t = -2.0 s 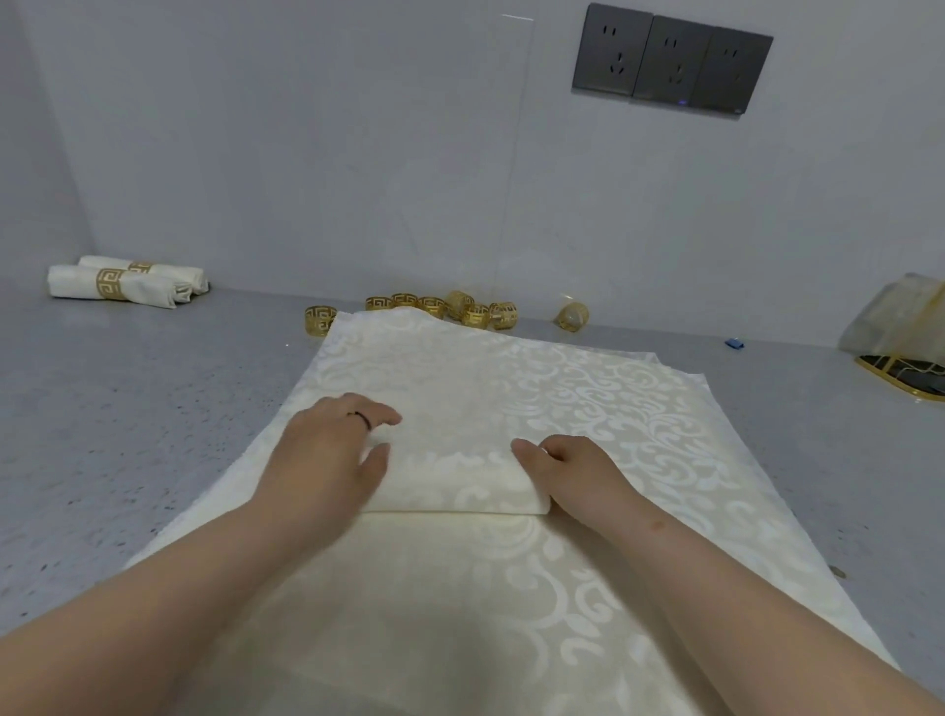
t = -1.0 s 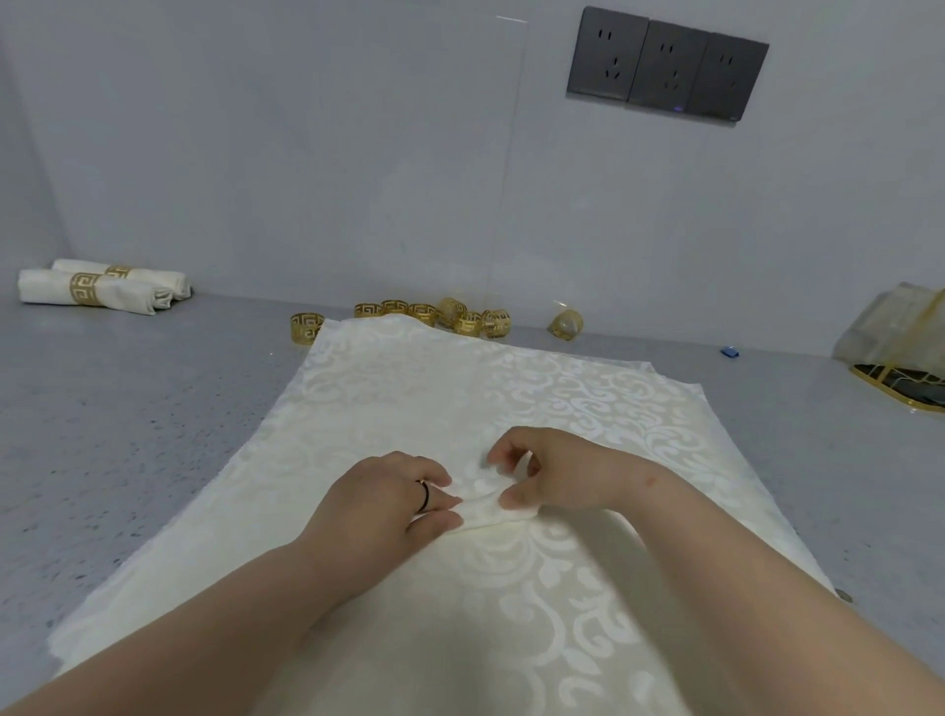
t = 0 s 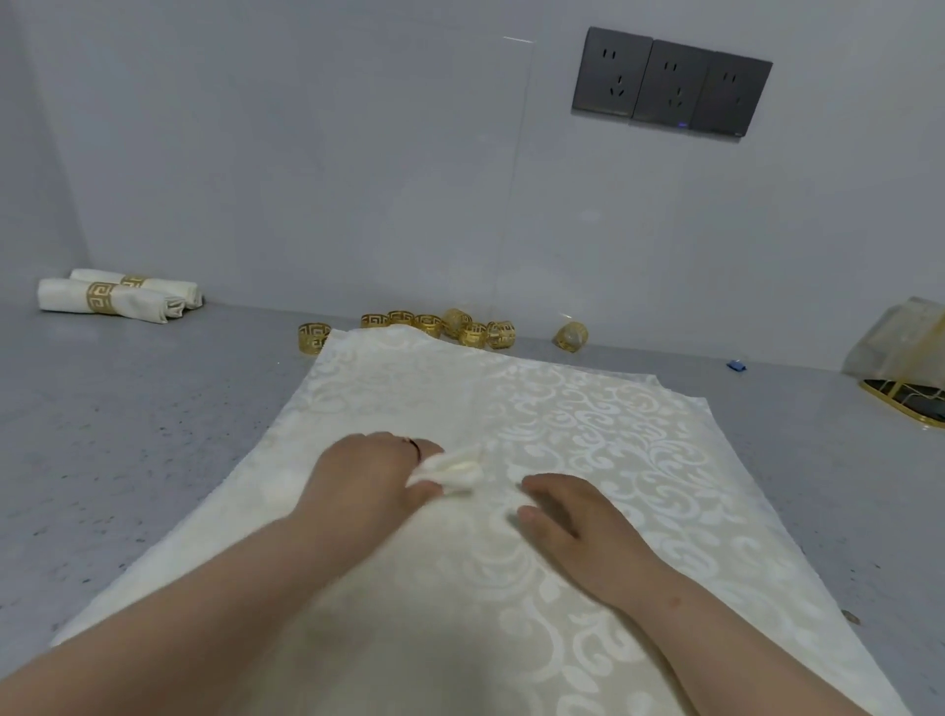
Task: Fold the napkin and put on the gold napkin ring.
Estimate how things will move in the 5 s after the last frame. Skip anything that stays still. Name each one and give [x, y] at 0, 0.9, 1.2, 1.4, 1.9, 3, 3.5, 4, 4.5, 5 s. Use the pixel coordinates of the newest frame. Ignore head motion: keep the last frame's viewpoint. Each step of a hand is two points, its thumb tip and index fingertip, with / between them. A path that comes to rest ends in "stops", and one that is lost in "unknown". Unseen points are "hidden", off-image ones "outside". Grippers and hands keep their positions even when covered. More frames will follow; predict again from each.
cream patterned cloth napkin: [387, 481] [179, 421] [178, 416] [177, 415] [210, 409] [253, 444] [268, 465] [269, 473] [274, 455] [288, 471]
gold napkin ring: [313, 338] [313, 338] [299, 338] [284, 324] [331, 400] [312, 420] [331, 454] [324, 463] [278, 456] [292, 471]
left hand: [468, 469]/[459, 442] [243, 381]/[227, 376] [250, 382]/[227, 382] [249, 385]/[224, 380] [284, 387]/[274, 374] [334, 447]/[324, 432] [342, 459]/[343, 399] [359, 478]/[353, 413] [285, 454]/[291, 421] [274, 502]/[292, 443]
right hand: [515, 494]/[512, 457] [315, 326]/[318, 312] [314, 333]/[309, 325] [300, 324]/[296, 321] [334, 411]/[317, 410] [319, 439]/[338, 395] [348, 437]/[360, 420] [343, 440]/[340, 439] [348, 423]/[370, 409] [337, 464]/[335, 438]

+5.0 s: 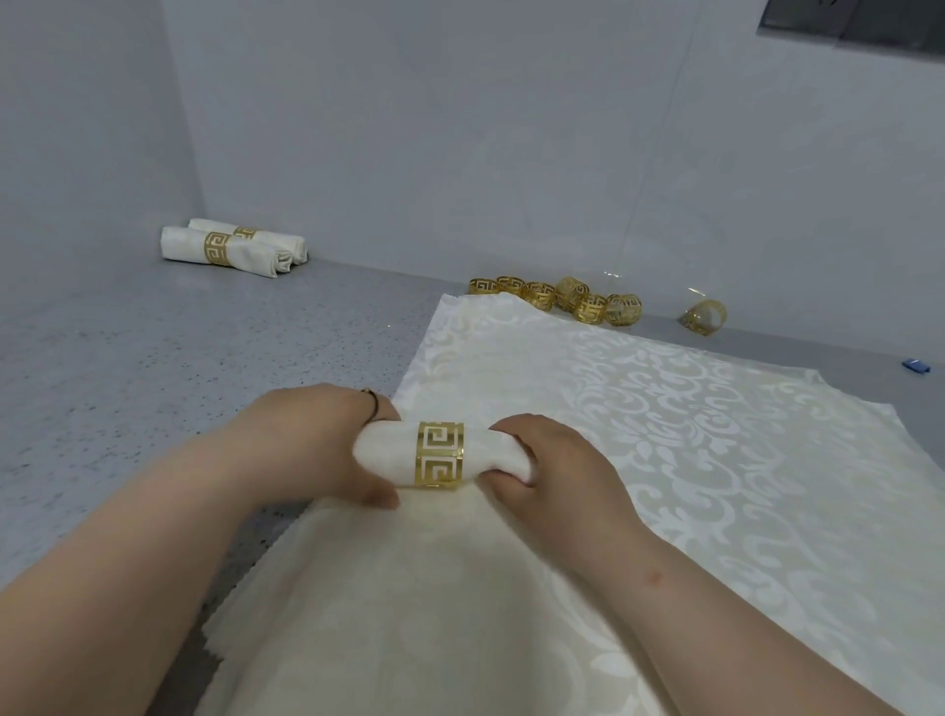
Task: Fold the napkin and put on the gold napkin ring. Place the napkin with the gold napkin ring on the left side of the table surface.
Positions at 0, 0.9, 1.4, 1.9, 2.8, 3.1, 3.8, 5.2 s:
cream patterned cloth napkin: [436, 455] [457, 471] [422, 454] [224, 328] [209, 254] stops
gold napkin ring: [439, 455] [462, 471] [427, 456] [217, 325] [207, 253] [206, 257] [197, 258] [197, 258]
cream patterned cloth napkin: [628, 469] [628, 469] [628, 469] [628, 469] [628, 469] [628, 469] [628, 469] [620, 492]
left hand: [416, 487]/[431, 420] [411, 524]/[435, 410] [351, 471]/[358, 399] [174, 346]/[180, 286] [144, 308]/[154, 285] [145, 312]/[155, 289] [139, 312]/[150, 295] outside/[612, 670]
right hand: [484, 450]/[478, 419] [438, 528]/[451, 433] [417, 477]/[416, 407] [198, 335]/[230, 308] [198, 257]/[221, 238] [195, 269]/[223, 237] [193, 268]/[205, 249] outside/[557, 665]

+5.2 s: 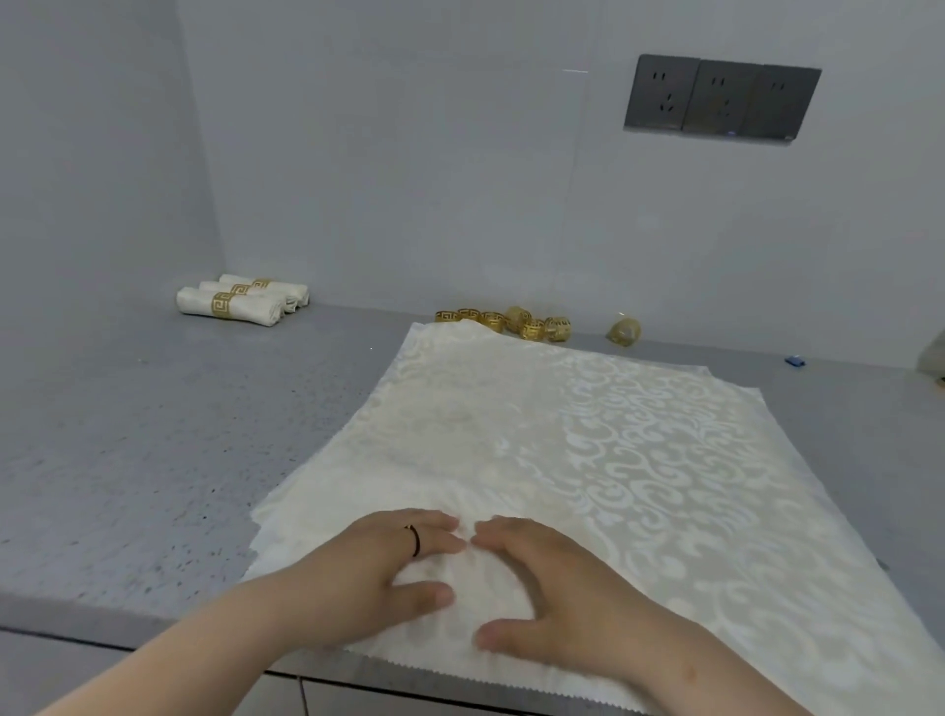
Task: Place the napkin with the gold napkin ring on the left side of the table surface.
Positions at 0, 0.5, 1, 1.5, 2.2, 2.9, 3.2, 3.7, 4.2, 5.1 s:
cream patterned cloth napkin: [561, 472] [563, 469] [542, 485] [534, 491] [532, 475] [533, 466] [533, 470] [532, 474] [527, 475] [504, 469]
left hand: [463, 609]/[489, 514] [449, 507]/[464, 530] [422, 565]/[341, 549] [318, 557]/[300, 541] [377, 413]/[391, 399] [486, 521]/[470, 454] [372, 480]/[358, 431] [371, 476]/[354, 430] [479, 441]/[489, 406] [462, 454]/[479, 439]
right hand: [460, 611]/[453, 504] [485, 582]/[478, 523] [651, 611]/[695, 641] [746, 545]/[768, 543] [711, 465]/[719, 480] [549, 529]/[520, 465] [637, 485]/[643, 450] [525, 442]/[519, 438] [516, 434]/[517, 441] [550, 351]/[544, 359]

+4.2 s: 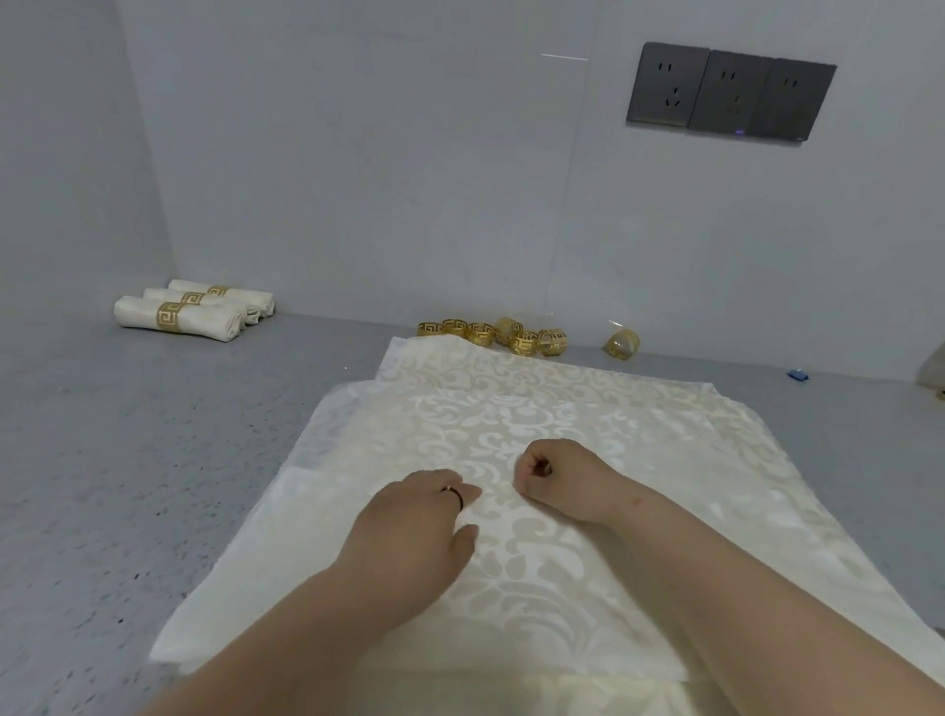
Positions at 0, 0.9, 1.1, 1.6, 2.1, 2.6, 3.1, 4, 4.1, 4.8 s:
cream patterned cloth napkin: [524, 509] [494, 492] [517, 488] [536, 557] [531, 569] [544, 567] [544, 577] [534, 569] stops
left hand: [478, 495]/[487, 447] [458, 515]/[474, 483] [444, 469]/[444, 428] [313, 605]/[366, 561] [312, 705]/[361, 615] [520, 505]/[508, 451] [508, 526]/[501, 472] [358, 525]/[343, 469] [364, 526]/[348, 469] [318, 495]/[300, 475]
right hand: [516, 475]/[519, 485] [550, 374]/[545, 383] [557, 383]/[555, 388] [595, 627]/[585, 633] [668, 641]/[669, 645] [699, 663]/[679, 665] [664, 627]/[656, 635] [684, 510]/[703, 474] [654, 502]/[662, 443] [498, 562]/[495, 488]

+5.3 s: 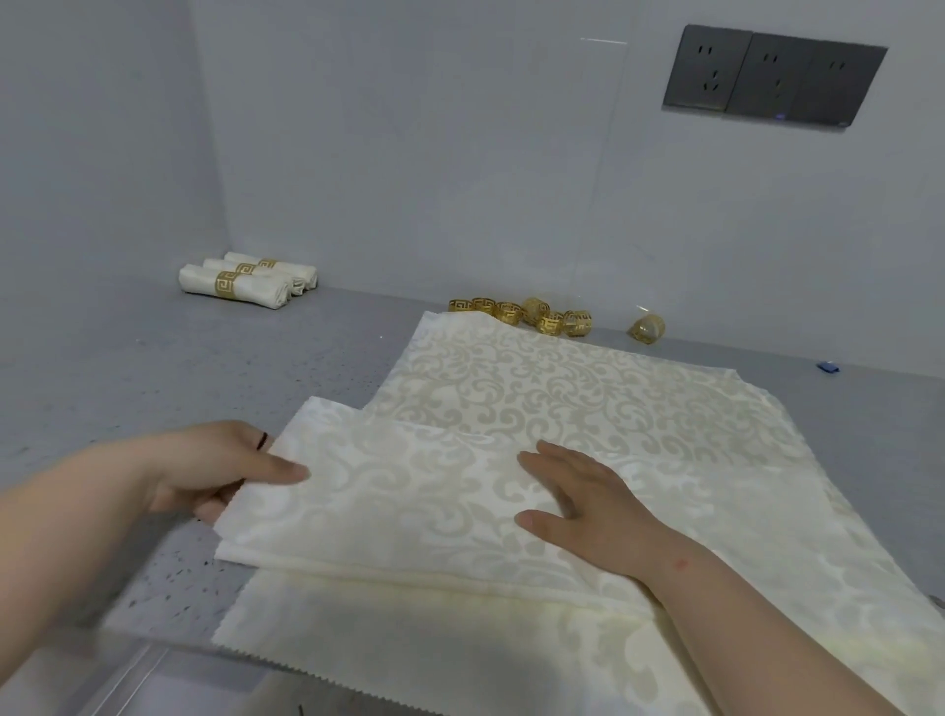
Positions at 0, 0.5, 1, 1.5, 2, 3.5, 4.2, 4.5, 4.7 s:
cream patterned cloth napkin: [546, 524] [482, 517] [527, 489] [619, 535] [630, 543] [610, 544] [586, 506] [540, 507] [548, 507]
left hand: [314, 485]/[295, 495] [208, 403]/[251, 388] [584, 366]/[570, 406] [549, 472]/[545, 418] [559, 508]/[548, 453] [589, 529]/[592, 505] [472, 428]/[455, 449] [413, 493]/[459, 475] [472, 523]/[523, 485]
right hand: [511, 506]/[507, 440] [432, 545]/[406, 498] [594, 338]/[536, 381] [698, 494]/[743, 507] [727, 529]/[756, 532] [658, 481]/[659, 456] [646, 487]/[682, 496] [630, 517]/[652, 525] [603, 553]/[593, 499]

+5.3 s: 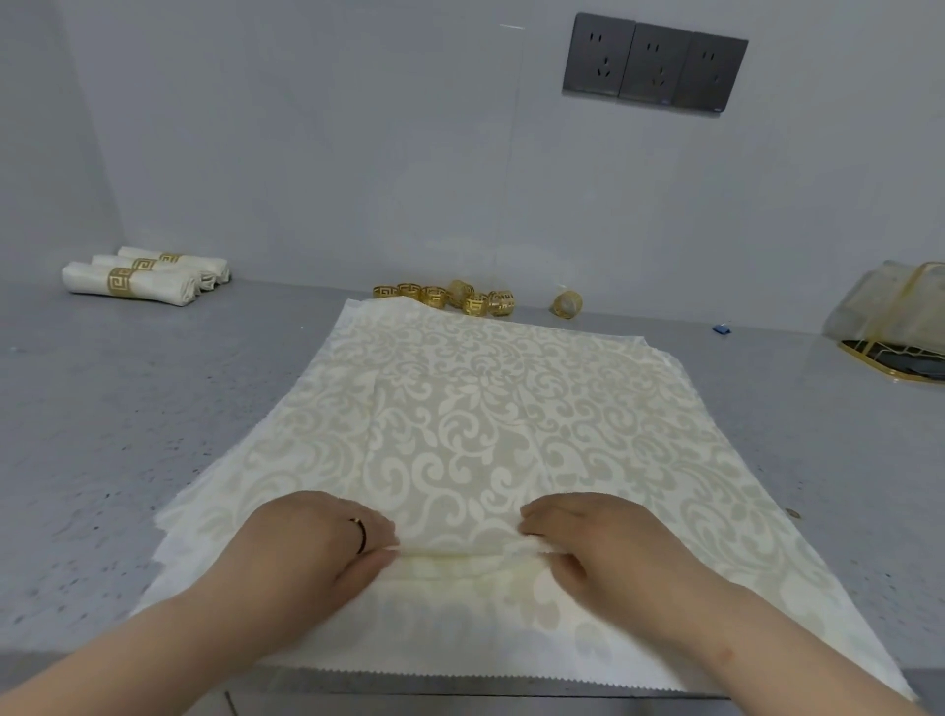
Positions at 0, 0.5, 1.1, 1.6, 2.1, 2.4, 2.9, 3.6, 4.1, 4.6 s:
cream patterned cloth napkin: [458, 475] [456, 460] [460, 458] [458, 456] [454, 432] [450, 430] [454, 429] [449, 447] [448, 444] [447, 452]
left hand: [400, 513]/[376, 569] [391, 497]/[398, 492] [402, 474]/[406, 505] [383, 489]/[408, 466] [397, 415]/[373, 449] [399, 407]/[391, 400] [387, 467]/[404, 425] [386, 429]/[388, 410] [404, 469]/[405, 425] [383, 420]/[388, 419]
right hand: [554, 552]/[513, 561] [540, 476]/[530, 487] [530, 459]/[533, 463] [515, 510]/[502, 471] [508, 425]/[513, 442] [508, 424]/[523, 412] [508, 465]/[506, 432] [510, 431]/[517, 413] [500, 462]/[488, 429] [505, 424]/[514, 424]

